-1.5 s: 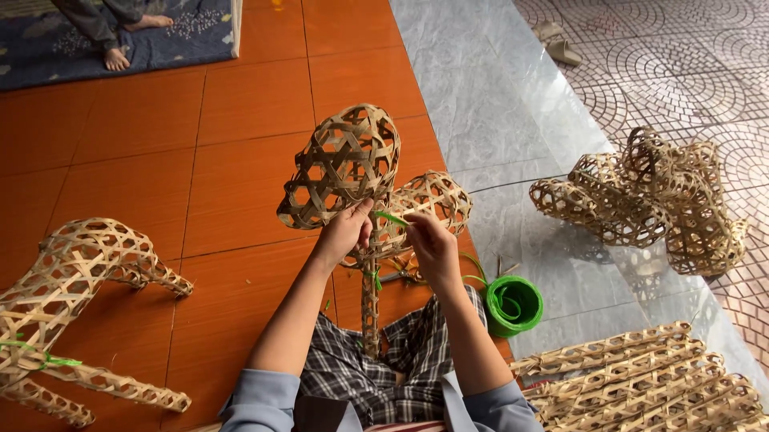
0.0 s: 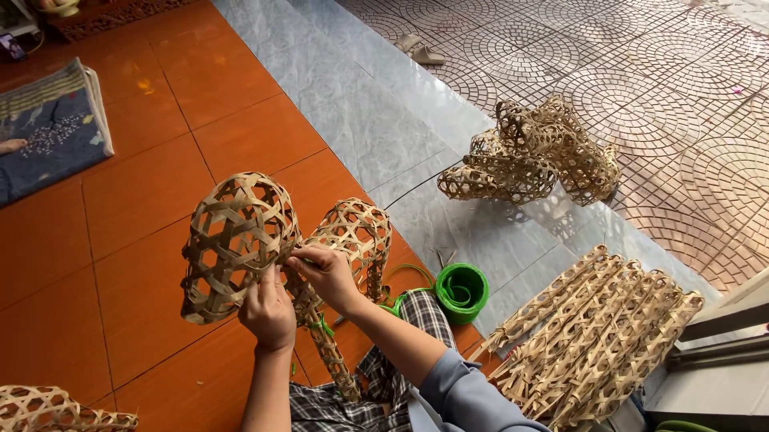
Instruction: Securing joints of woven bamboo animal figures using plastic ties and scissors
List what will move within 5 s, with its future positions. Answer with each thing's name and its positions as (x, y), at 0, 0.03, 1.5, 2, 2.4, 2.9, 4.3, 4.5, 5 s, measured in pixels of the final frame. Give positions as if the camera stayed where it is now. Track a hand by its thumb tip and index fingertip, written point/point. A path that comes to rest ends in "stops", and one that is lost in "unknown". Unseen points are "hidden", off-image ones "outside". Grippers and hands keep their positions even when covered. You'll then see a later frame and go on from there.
long green plastic tie strip: (402, 282) (402, 282) (312, 304) (331, 310) (336, 316) (317, 316) (335, 286) (373, 271) (369, 263)
left hand: (275, 269)/(272, 266) (275, 269)/(272, 267) (298, 278)/(300, 275) (300, 264)/(306, 264) (293, 273)/(295, 264) (318, 277)/(319, 283) (299, 275)/(303, 265) (303, 277)/(302, 266) (289, 269)/(286, 263)
right hand: (286, 260)/(285, 255) (286, 259)/(285, 256) (307, 270)/(303, 270) (303, 264)/(291, 257) (308, 268)/(306, 268) (317, 253)/(320, 258) (324, 255)/(316, 252) (315, 273)/(294, 267) (304, 272)/(297, 267)

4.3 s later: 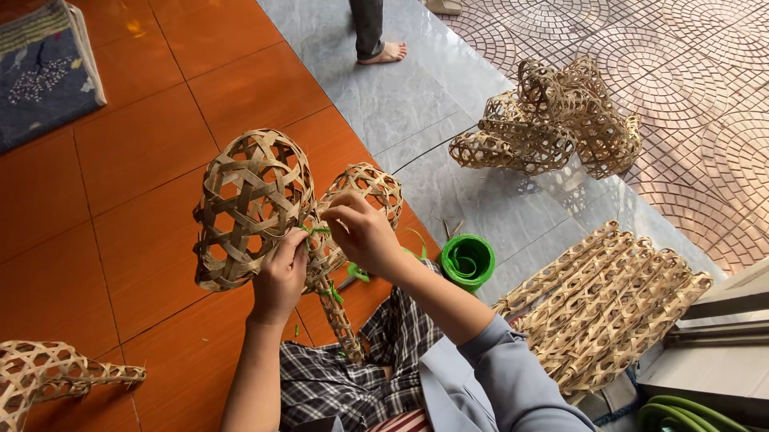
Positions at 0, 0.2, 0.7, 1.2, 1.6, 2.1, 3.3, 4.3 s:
woven bamboo animal figure: (296, 216) (300, 217) (290, 216) (289, 217) (297, 213) (290, 216) (214, 255) (289, 245)
long green plastic tie strip: (342, 254) (384, 241) (380, 232) (388, 239) (343, 289) (360, 281) (314, 290) (351, 314)
yellow-handled scissors: (352, 280) (352, 280) (352, 280) (352, 280) hidden hidden (362, 278) (341, 292)
left hand: (305, 241)/(309, 231) (308, 244)/(308, 232) (294, 235)/(292, 229) (299, 238)/(292, 233) (294, 245)/(295, 238) (303, 240)/(294, 247) (213, 288)/(207, 287) (285, 283)/(294, 286)
right hand: (332, 222)/(324, 219) (323, 241)/(300, 234) (311, 239)/(303, 233) (310, 240)/(297, 241) (304, 236)/(294, 237) (302, 279)/(296, 269) (368, 294)/(371, 298) (335, 306)/(321, 301)

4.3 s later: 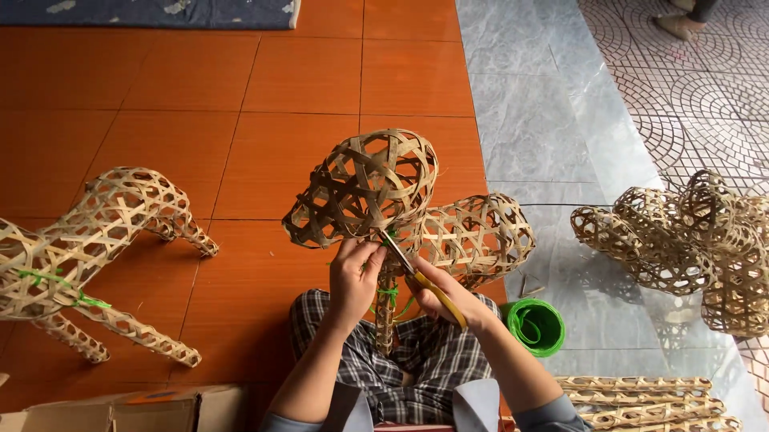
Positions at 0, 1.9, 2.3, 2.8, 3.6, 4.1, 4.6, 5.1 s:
woven bamboo animal figure: (402, 216) (384, 206) (370, 208) (398, 192) (423, 193) (423, 193) (428, 190) (431, 190)
woven bamboo leg tube: hidden hidden (636, 389) (726, 383) (250, 205) (244, 158) (300, 204) (305, 221)
left hand: (382, 246)/(385, 253) (365, 246)/(363, 241) (378, 256)/(375, 254) (401, 253)/(406, 235) (423, 297)/(413, 227) (420, 271)/(433, 255) (421, 266)/(440, 241) (420, 264)/(436, 235)
right hand: (415, 292)/(400, 280) (511, 360)/(514, 365) (546, 393)/(563, 394) (607, 375)/(600, 369) (441, 291)/(439, 280) (426, 287)/(445, 239) (410, 270)/(433, 231) (415, 253)/(439, 223)

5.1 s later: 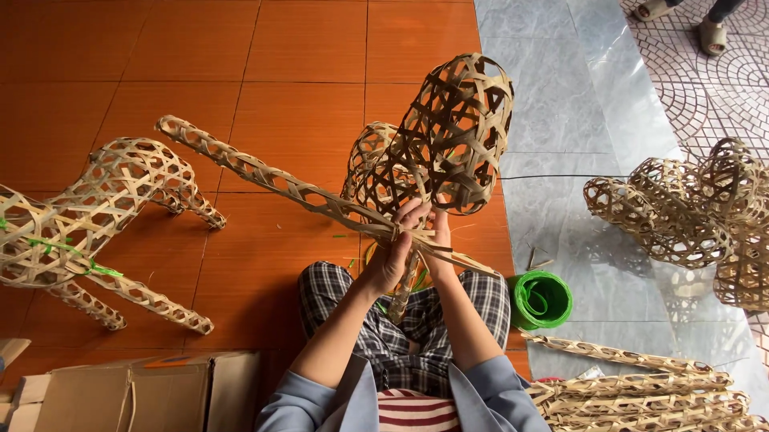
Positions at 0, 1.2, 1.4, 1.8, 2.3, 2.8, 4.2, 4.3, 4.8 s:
woven bamboo animal figure: (427, 158) (433, 186) (426, 184) (453, 186) (510, 189) (475, 186) (475, 194) stops
woven bamboo leg tube: (294, 188) (332, 266) (324, 268) (325, 265) (278, 285) (244, 308) (298, 312) (320, 315) (284, 295)
left hand: (412, 232)/(430, 204) (353, 319)/(339, 312) (353, 271)/(341, 244) (354, 250)/(355, 228) (381, 251)/(381, 236) (384, 248)/(383, 242) (403, 249)/(401, 245) (400, 255)/(402, 243) (404, 250)/(390, 263)
right hand: (412, 225)/(436, 194) (428, 227)/(437, 204) (420, 226)/(429, 203) (442, 228)/(459, 206) (471, 234)/(498, 217) (448, 236)/(482, 213) (457, 242)/(480, 222) stops

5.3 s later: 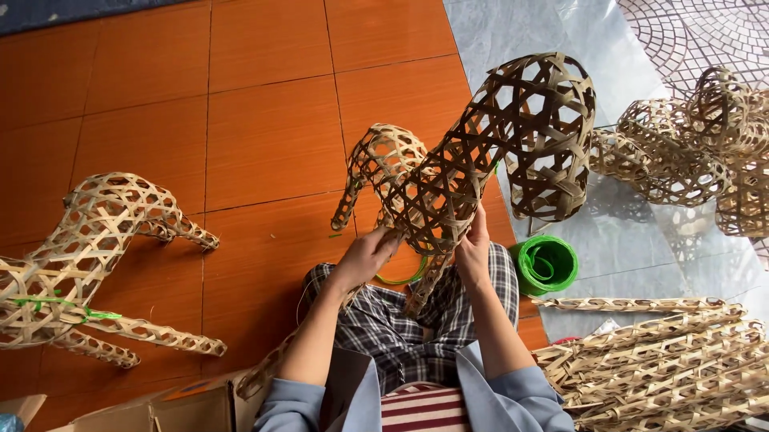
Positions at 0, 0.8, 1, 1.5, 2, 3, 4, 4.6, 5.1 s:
woven bamboo animal figure: (459, 170) (467, 172) (464, 173) (456, 172) (448, 164) (450, 128) (434, 129) (424, 141) (429, 143)
woven bamboo leg tube: (306, 324) (301, 318) (299, 316) (310, 311) (342, 299) (356, 263) (363, 213) (376, 190) (374, 206)
left hand: (397, 238)/(399, 245) (408, 241)/(397, 247) (407, 244)/(393, 251) (413, 235)/(399, 257) (404, 232)/(399, 261) (394, 220)/(393, 239) (363, 174)/(378, 192) (376, 171)/(386, 179) (366, 165)/(374, 199)
right hand: (454, 217)/(475, 191) (454, 224)/(464, 200) (454, 221)/(465, 198) (450, 220)/(459, 195) (448, 210)/(454, 190) (452, 186)/(466, 155) (449, 181)/(437, 162) (432, 170)/(431, 159) (436, 189)/(428, 187)

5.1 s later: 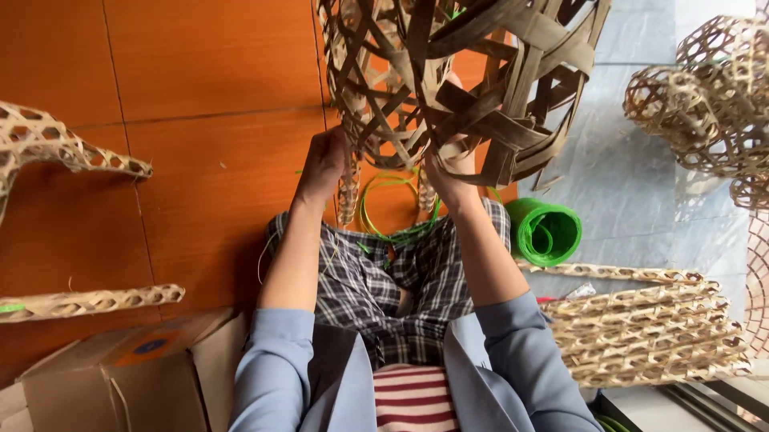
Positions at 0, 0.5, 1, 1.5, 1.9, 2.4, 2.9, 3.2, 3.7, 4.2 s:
woven bamboo animal figure: (439, 78) (413, 36) (383, 56) (400, 69) (355, 95) (400, 45) (394, 54) (419, 38) (431, 84) (434, 99)
woven bamboo leg tube: (350, 180) (344, 200) (341, 208) (351, 204) (356, 215) (344, 199) (343, 203) (348, 198) (353, 180) (357, 156)
left hand: (341, 117)/(350, 167) (347, 119)/(356, 149) (345, 141)/(363, 153) (362, 149)/(353, 170) (376, 163)/(372, 178) (359, 147)/(359, 173) (356, 138)/(349, 169) (358, 138)/(357, 167) (364, 126)/(362, 156) (348, 115)/(369, 144)
right hand: (437, 139)/(426, 132) (432, 143)/(424, 100) outside outside (376, 0)/outside (552, 101)/(583, 34) (419, 197)/(429, 205) (434, 181)/(441, 197) (527, 148)/(603, 116) (483, 102)/(530, 53)

